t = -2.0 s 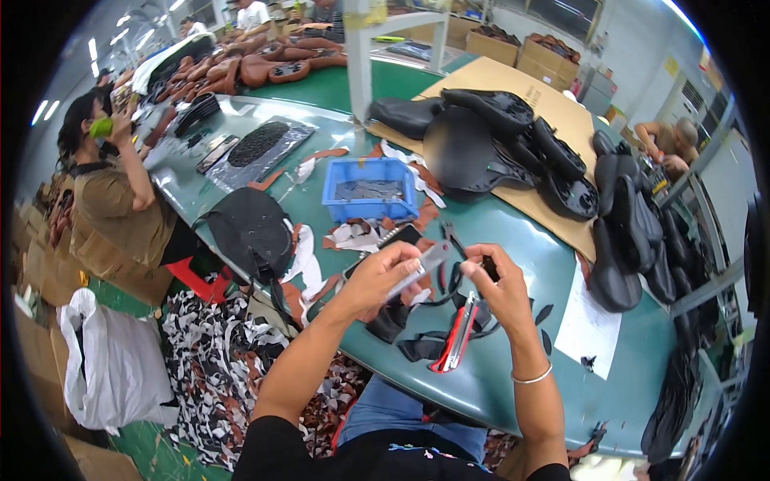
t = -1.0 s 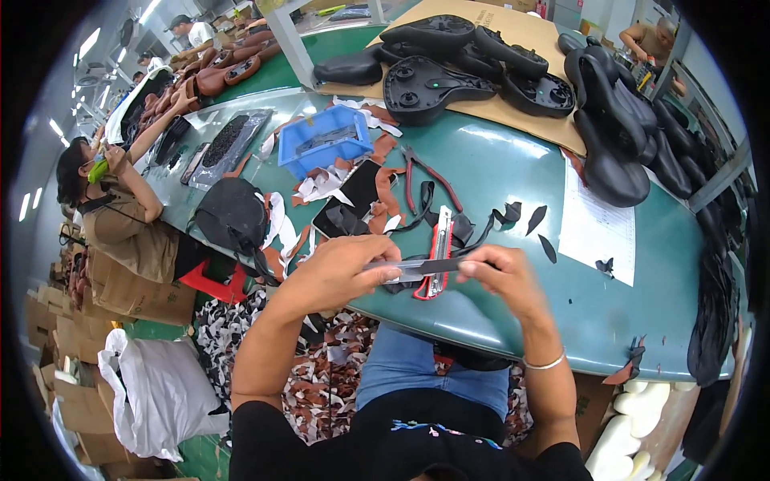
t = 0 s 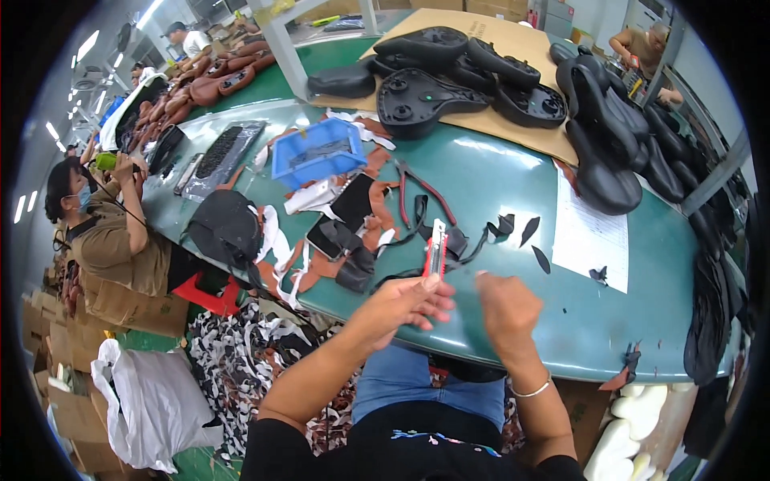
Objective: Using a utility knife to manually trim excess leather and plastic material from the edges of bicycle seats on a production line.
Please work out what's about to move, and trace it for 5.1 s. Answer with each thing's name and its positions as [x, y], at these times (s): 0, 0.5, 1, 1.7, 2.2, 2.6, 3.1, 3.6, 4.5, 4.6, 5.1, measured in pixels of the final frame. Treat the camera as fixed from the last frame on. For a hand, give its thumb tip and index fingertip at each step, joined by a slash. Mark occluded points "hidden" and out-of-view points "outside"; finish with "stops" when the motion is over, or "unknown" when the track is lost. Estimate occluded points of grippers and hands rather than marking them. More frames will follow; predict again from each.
red utility knife: [436, 255] [436, 255] [436, 255] [436, 255] [434, 267] [422, 245] [406, 227] [434, 245] [513, 276] [535, 273] [534, 271]
long snap-off knife blade: [466, 266] [426, 276] [433, 282] [439, 277] [492, 242] [493, 243] [472, 287] [447, 261] [526, 231] [546, 237] [545, 232]
small black blade slider: hidden [473, 311] [460, 326] hidden hidden hidden hidden [474, 309] hidden hidden hidden
long black leather strip: [476, 247] [476, 247] [476, 247] [476, 247] [476, 247] [476, 247] [476, 247] [476, 247] [476, 247] [476, 247] [473, 299]
bunch of black leather scraps: [355, 267] [355, 267] [355, 267] [355, 267] [355, 267] [355, 267] [355, 267] [355, 267] [355, 267] [356, 274] [408, 325]
curled black leather scrap: [455, 238] [455, 238] [455, 238] [455, 238] [455, 238] [455, 238] [455, 238] [455, 238] [455, 238] [455, 238] [464, 258]
left hand: [434, 274]/[451, 295] [454, 289]/[461, 290] [458, 299]/[462, 302] [460, 297]/[463, 301] [444, 256]/[423, 245] [433, 213]/[430, 213] [376, 188]/[403, 192] [403, 203]/[434, 210] [473, 253]/[456, 230] [424, 235]/[395, 210] [418, 340]/[415, 330]
right hand: [483, 287]/[484, 279] [458, 320]/[457, 303] [447, 334]/[445, 322] [459, 318]/[452, 324] [503, 267]/[491, 280] [507, 271]/[495, 286] [494, 311]/[487, 329] [480, 285]/[460, 279] [525, 276]/[505, 278] [544, 271]/[527, 276] [543, 268]/[526, 271]

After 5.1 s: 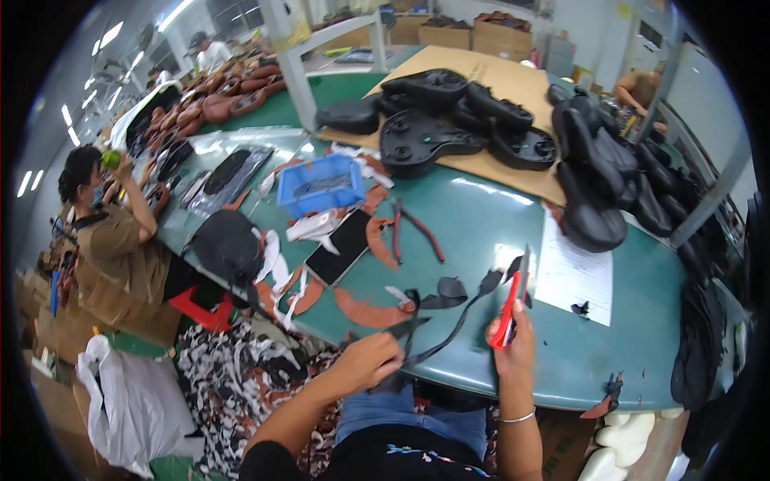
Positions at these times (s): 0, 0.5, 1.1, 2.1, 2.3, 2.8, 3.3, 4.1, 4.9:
red utility knife: [510, 305] [555, 295] [629, 249] [546, 358] [554, 344] [537, 355] [519, 379] [537, 387] [521, 399]
long snap-off knife blade: [523, 269] [566, 263] [643, 226] [538, 334] [557, 318] [537, 328] [506, 365] [525, 373] [506, 384]
black bicycle seat: [590, 216] [590, 216] [579, 227] [461, 341] [464, 338] [458, 312] [450, 312] [456, 309] [461, 308]
left hand: [400, 368]/[397, 359] [452, 357]/[450, 341] [488, 294]/[486, 295] [505, 344]/[488, 338] [446, 307]/[431, 305] [489, 313]/[486, 302] [467, 345]/[466, 342] [494, 356]/[468, 347] [471, 296]/[467, 305]
right hand: [521, 303]/[505, 306] [534, 300]/[541, 289] [594, 247]/[612, 243] [534, 375]/[542, 355] [544, 355]/[549, 339] [528, 370]/[535, 353] [515, 394]/[526, 366] [528, 412]/[526, 379] [517, 421]/[525, 385]

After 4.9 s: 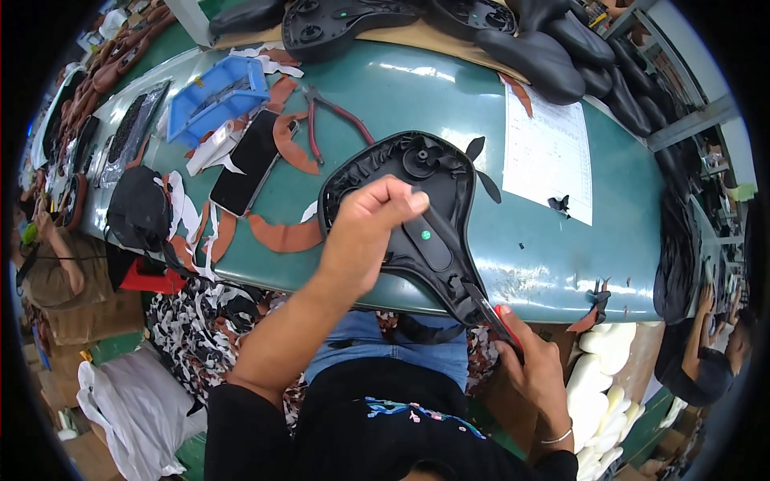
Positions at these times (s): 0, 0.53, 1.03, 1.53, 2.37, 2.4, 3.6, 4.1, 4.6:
red utility knife: [503, 327] [502, 285] [486, 253] [494, 277] [481, 281] [482, 275] [505, 256] [525, 324] [493, 354]
long snap-off knife blade: [481, 303] [496, 252] [474, 215] [454, 254] [463, 251] [463, 246] hidden [491, 302] [489, 319]
black bicycle seat: [409, 216] [394, 198] [378, 251] [376, 253] [381, 254] [382, 255] outside stops
long black leather strip: hidden hidden hidden [418, 229] [423, 221] [420, 223] [370, 240] [409, 272] [336, 170]
left hand: [422, 197]/[417, 211] [349, 216]/[338, 198] [430, 231]/[403, 229] [421, 233]/[397, 243] [422, 207]/[413, 209] [448, 219]/[430, 212] [371, 218]/[402, 245] [415, 263]/[400, 245] [345, 156]/[339, 144]
right hand: [500, 347]/[505, 305] [481, 305]/[486, 277] [478, 270]/[487, 242] [502, 298]/[477, 253] [487, 314]/[492, 268] [489, 299]/[492, 254] [516, 269]/[480, 243] [529, 348]/[510, 300] [484, 368]/[511, 335]

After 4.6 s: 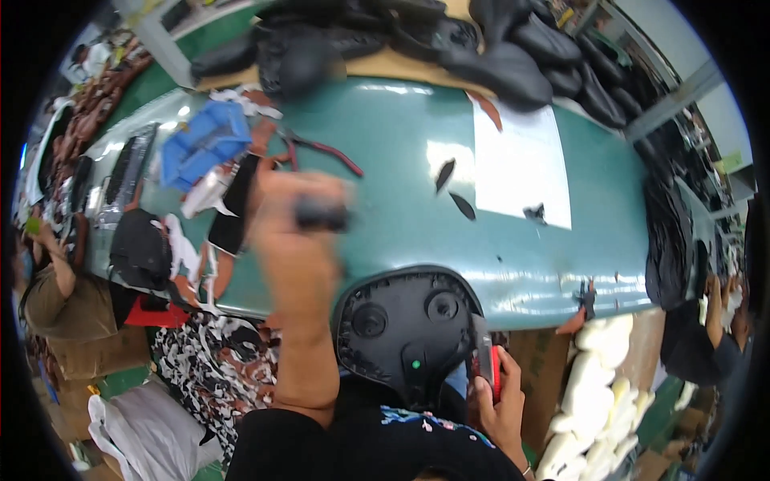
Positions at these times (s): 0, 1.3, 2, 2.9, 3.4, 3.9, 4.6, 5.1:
red utility knife: [486, 367] [440, 334] [483, 317] [511, 260] [505, 237] [499, 262] [492, 269] [503, 259]
long snap-off knife blade: [480, 334] [412, 344] [471, 290] [477, 217] [491, 196] [465, 242] [462, 250] [459, 256]
black bicycle seat: [505, 72] [416, 225] [399, 267] [401, 281] [408, 280] [408, 279] [404, 267] [438, 312]
long black leather strip: hidden hidden hidden [476, 255] [461, 213] [453, 225] [470, 255] [374, 272]
left hand: [327, 200]/[320, 191] [392, 168]/[400, 175] [387, 208]/[381, 203] [460, 264]/[445, 257] [455, 235]/[429, 229] [448, 240]/[421, 256] [468, 246]/[453, 238] [381, 259]/[403, 293]
right hand: [478, 381]/[503, 348] [464, 329]/[448, 315] [479, 340]/[481, 299] [496, 285]/[513, 235] [488, 256]/[505, 217] [506, 284]/[487, 247] [494, 294]/[494, 252] [518, 269]/[486, 253]

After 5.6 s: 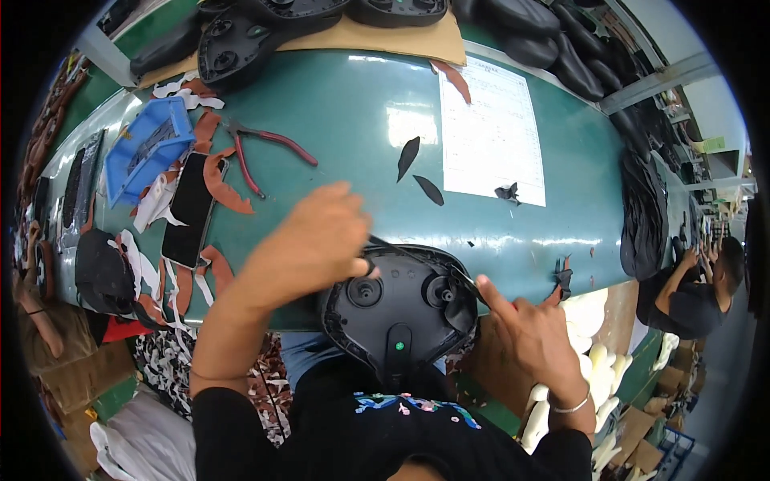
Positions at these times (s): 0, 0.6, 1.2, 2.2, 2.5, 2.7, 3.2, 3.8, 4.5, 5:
red utility knife: [491, 301] [470, 350] [546, 143] [601, 140] [595, 239] [582, 246] [487, 244] [485, 265] [488, 241] [486, 284]
long snap-off knife blade: [467, 281] [465, 321] [556, 109] [621, 96] [614, 188] [602, 171] [486, 205] [446, 249] [452, 251] [457, 253]
black bicycle seat: [401, 310] [401, 310] [358, 61] outside outside outside outside outside outside hidden
black bicycle seat: [522, 17] [522, 17] [522, 17] [528, 64] [510, 159] [496, 167] [386, 254] [373, 253] [352, 288] [366, 296]
long black leather strip: [391, 249] [328, 258] [344, 289] [324, 147] stops
short black leather strip: hidden hidden hidden hidden hidden hidden hidden hidden [443, 248] [414, 248]
left hand: [361, 245]/[368, 230] [123, 208]/[157, 206] [287, 60]/[300, 68] outside [421, 51]/outside [440, 231]/[484, 162] [355, 254]/[351, 219] [369, 223]/[365, 197] [314, 295]/[286, 258] [409, 266]/[398, 264]
right hand: [506, 319]/[487, 275] [462, 372]/[483, 331] [518, 145]/[529, 140] [600, 126]/[578, 112] [602, 229]/[573, 208] [591, 228]/[549, 204] [475, 256]/[476, 236] [492, 284]/[472, 252] [476, 235]/[495, 196] [478, 294]/[487, 251]

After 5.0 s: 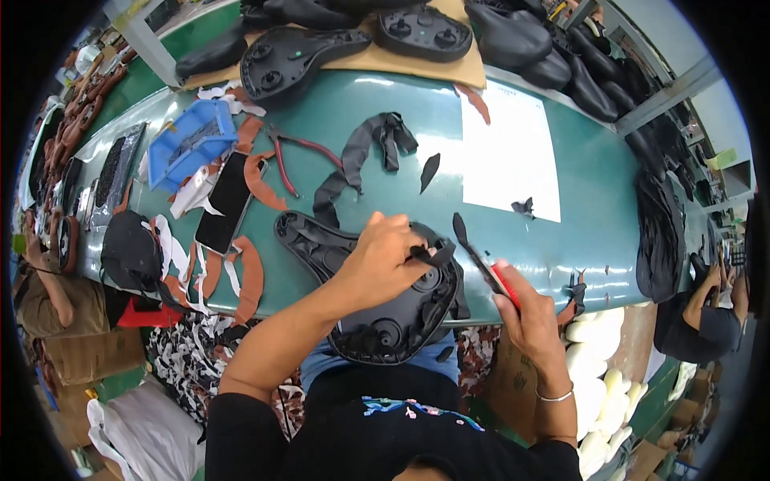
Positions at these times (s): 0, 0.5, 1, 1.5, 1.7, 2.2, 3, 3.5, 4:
red utility knife: [498, 283] [471, 296] [482, 284] [476, 271] [454, 237] [469, 245] [479, 269] [501, 315] [499, 332]
long snap-off knife blade: [472, 253] [454, 267] [453, 260] [458, 236] [426, 207] [456, 197] [465, 259] [469, 294] [478, 312]
black bicycle seat: [385, 289] [385, 283] [385, 282] [387, 298] [390, 297] [388, 297] [395, 273] [406, 322] [406, 322]
short black leather strip: [433, 254] [414, 235] [428, 113] stops
long black leather strip: hidden hidden hidden hidden hidden [446, 263] [395, 236] [333, 262] [415, 219]
left hand: [427, 263]/[417, 261] [371, 197]/[374, 226] [397, 225]/[386, 216] [382, 243]/[366, 235] [379, 246]/[364, 237] [441, 262]/[440, 243] [326, 205]/[340, 207] [208, 228]/[212, 234] [364, 87]/[365, 125]
right hand: [491, 294]/[499, 250] [480, 327]/[473, 280] [486, 306]/[467, 267] [460, 288]/[477, 244] [447, 267]/[451, 223] [455, 265]/[471, 230] [496, 295]/[484, 263] [510, 330]/[484, 291] [500, 354]/[496, 311]

